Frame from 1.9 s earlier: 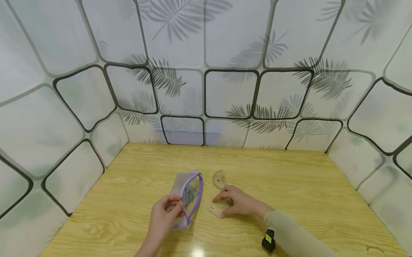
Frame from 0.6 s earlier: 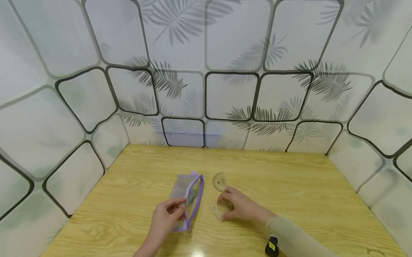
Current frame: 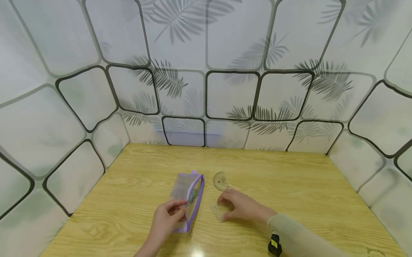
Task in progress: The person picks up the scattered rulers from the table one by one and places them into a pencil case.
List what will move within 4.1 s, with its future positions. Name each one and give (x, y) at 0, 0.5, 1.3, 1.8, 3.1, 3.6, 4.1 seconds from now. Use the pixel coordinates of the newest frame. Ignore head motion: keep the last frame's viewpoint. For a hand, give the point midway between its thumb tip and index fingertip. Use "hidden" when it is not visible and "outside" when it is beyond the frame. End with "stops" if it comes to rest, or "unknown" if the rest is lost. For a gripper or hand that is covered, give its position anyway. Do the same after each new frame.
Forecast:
clear triangle ruler: (221, 211) (222, 211) (224, 211) (224, 209) (220, 205) (215, 203) (210, 200)
right hand: (219, 211) (221, 209) (224, 206) (225, 204) (218, 199) (212, 195) (208, 190)

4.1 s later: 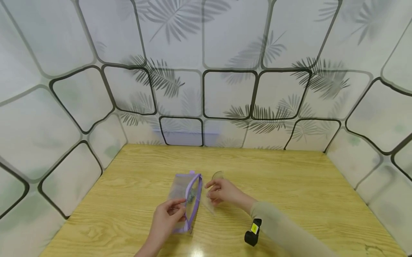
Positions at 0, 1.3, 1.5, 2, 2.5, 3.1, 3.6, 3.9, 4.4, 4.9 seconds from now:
clear triangle ruler: (208, 200) (194, 198) (193, 198) (190, 197) hidden hidden hidden hidden hidden hidden
right hand: (207, 190) (197, 188) (196, 188) (194, 188) (195, 189) (198, 187) (203, 184) (206, 183) (212, 179) (215, 176)

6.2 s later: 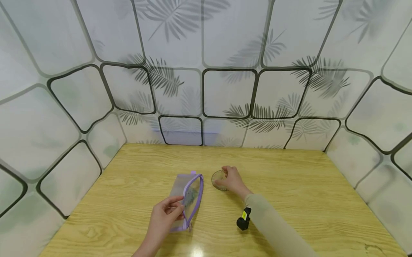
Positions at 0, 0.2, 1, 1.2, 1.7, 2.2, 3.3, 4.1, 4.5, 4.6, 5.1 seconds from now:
right hand: (217, 174) (218, 175) (217, 177) (217, 179) (218, 179) (218, 179) (223, 182) (224, 179) (225, 178) stops

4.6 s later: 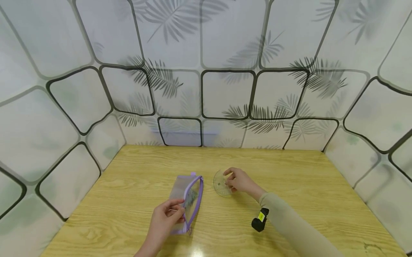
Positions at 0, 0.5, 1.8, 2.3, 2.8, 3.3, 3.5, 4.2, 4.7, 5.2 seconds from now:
clear semicircular protractor: (222, 183) (223, 183) (215, 187) (208, 189) (201, 192) (195, 193) (195, 193) (191, 194) (189, 196) hidden
right hand: (224, 178) (225, 177) (219, 182) (212, 184) (206, 186) (202, 187) (201, 188) (198, 188) stops

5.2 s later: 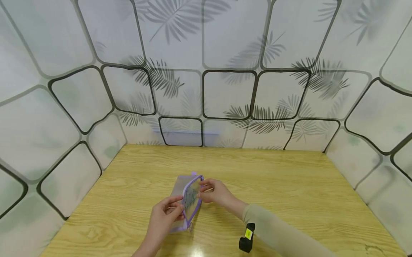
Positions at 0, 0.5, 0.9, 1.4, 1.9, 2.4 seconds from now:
left hand: (184, 201) (185, 201) (188, 202) (195, 208) (197, 213) unknown
right hand: (199, 189) (207, 187) (216, 187) (230, 190) (242, 189) unknown

